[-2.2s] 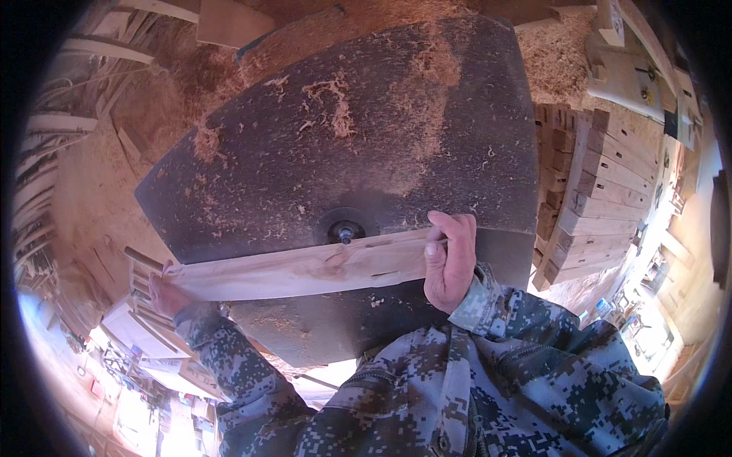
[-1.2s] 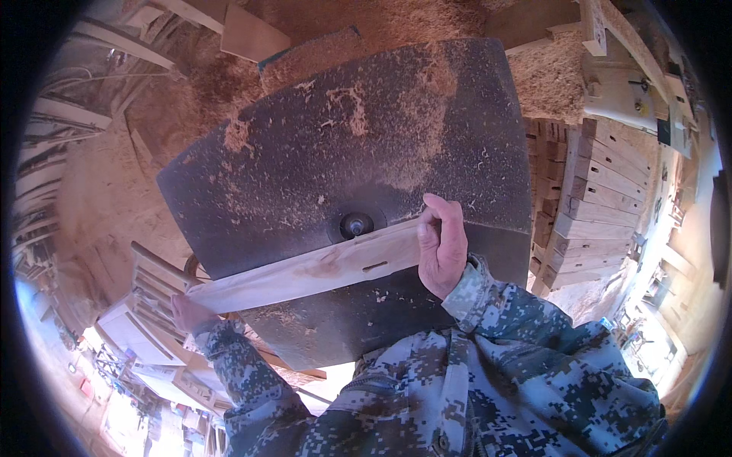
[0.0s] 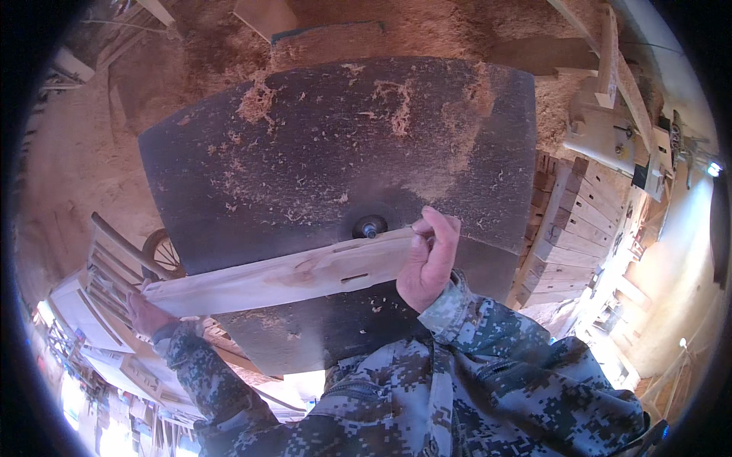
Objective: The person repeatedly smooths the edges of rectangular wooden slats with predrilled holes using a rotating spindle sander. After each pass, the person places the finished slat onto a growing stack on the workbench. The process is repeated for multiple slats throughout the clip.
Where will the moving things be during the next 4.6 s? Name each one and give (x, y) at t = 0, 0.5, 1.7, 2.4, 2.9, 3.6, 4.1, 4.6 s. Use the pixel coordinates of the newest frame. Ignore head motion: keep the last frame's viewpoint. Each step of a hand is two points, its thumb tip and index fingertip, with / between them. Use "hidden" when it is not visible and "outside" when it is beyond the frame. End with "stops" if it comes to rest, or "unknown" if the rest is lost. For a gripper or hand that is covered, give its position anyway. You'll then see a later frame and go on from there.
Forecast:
wooden slat with slotted holes: (292, 278) (266, 292) (287, 275) (257, 304) (244, 358) (426, 353) (462, 260) (461, 265)
left hand: (137, 293)/(142, 286) (141, 308)/(137, 306) (138, 278)/(144, 278) (142, 339)/(139, 323) (157, 387)/(148, 371) (272, 394)/(284, 385) (409, 348)/(412, 334) (465, 261)/(466, 253)
right hand: (417, 235)/(425, 209) (374, 264)/(370, 253) (419, 232)/(421, 200) (388, 267)/(377, 238) (373, 306)/(356, 292) (463, 310)/(478, 314) (477, 289)/(493, 266) (474, 299)/(487, 278)

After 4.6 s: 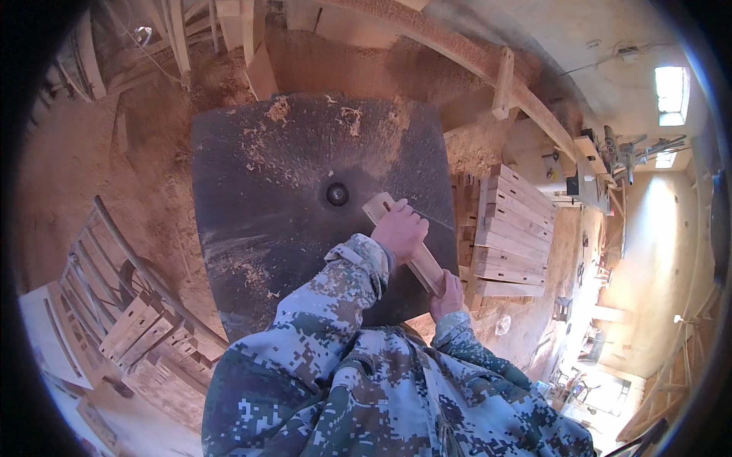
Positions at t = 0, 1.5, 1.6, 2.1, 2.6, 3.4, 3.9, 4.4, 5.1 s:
wooden slat with slotted holes: (416, 254) (388, 257) (392, 249) (387, 235) (371, 239) (397, 277) (398, 282) (528, 248) (533, 246)
left hand: (417, 238)/(416, 233) (399, 239)/(399, 233) (403, 240)/(405, 232) (401, 220)/(397, 217) (383, 229)/(380, 225) (337, 265)/(355, 242) (328, 271)/(340, 248) (433, 318)/(449, 297) (307, 340)/(306, 320)
right hand: (436, 293)/(443, 270) (408, 299)/(416, 271) (416, 298)/(426, 268) (409, 287)/(419, 259) (398, 291)/(406, 263) (433, 299)/(440, 280) (396, 298)/(400, 277) (509, 288)/(516, 278) (513, 291)/(518, 288)

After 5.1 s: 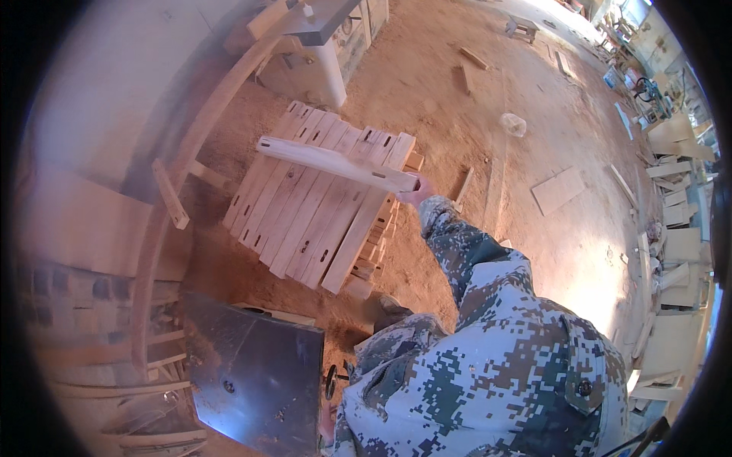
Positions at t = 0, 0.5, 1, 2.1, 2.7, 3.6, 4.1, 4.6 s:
wooden slat with slotted holes: (337, 165) (339, 156) (340, 148) (324, 191) stops
left hand: (339, 411)/(327, 403) (329, 403)/(317, 394) (339, 406)/(329, 399) (407, 404)/(409, 404) (444, 402)/(443, 404) (433, 410)/(437, 417) (411, 437)/(402, 420) outside/(352, 448)
right hand: (398, 190)/(403, 173) (407, 171)/(407, 162) (412, 158)/(408, 158) (425, 275)/(418, 271) (402, 297)/(393, 287) (398, 333)/(389, 324) (383, 435)/(387, 426) (374, 437)/(355, 439)

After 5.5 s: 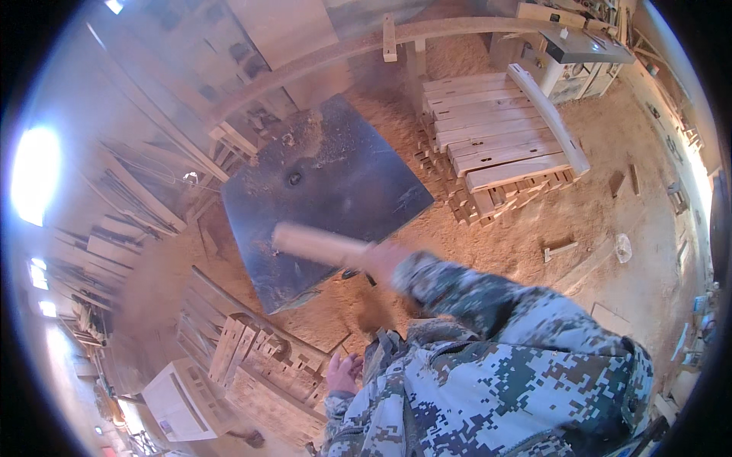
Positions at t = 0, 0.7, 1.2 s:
wooden slat with slotted holes: (337, 249) (399, 202) (455, 156)
left hand: (344, 359)/(338, 352) (341, 335)/(334, 327) (441, 240)/(435, 206)
right hand: (385, 268)/(373, 249) (408, 258)/(427, 217) (459, 203)/(447, 179)

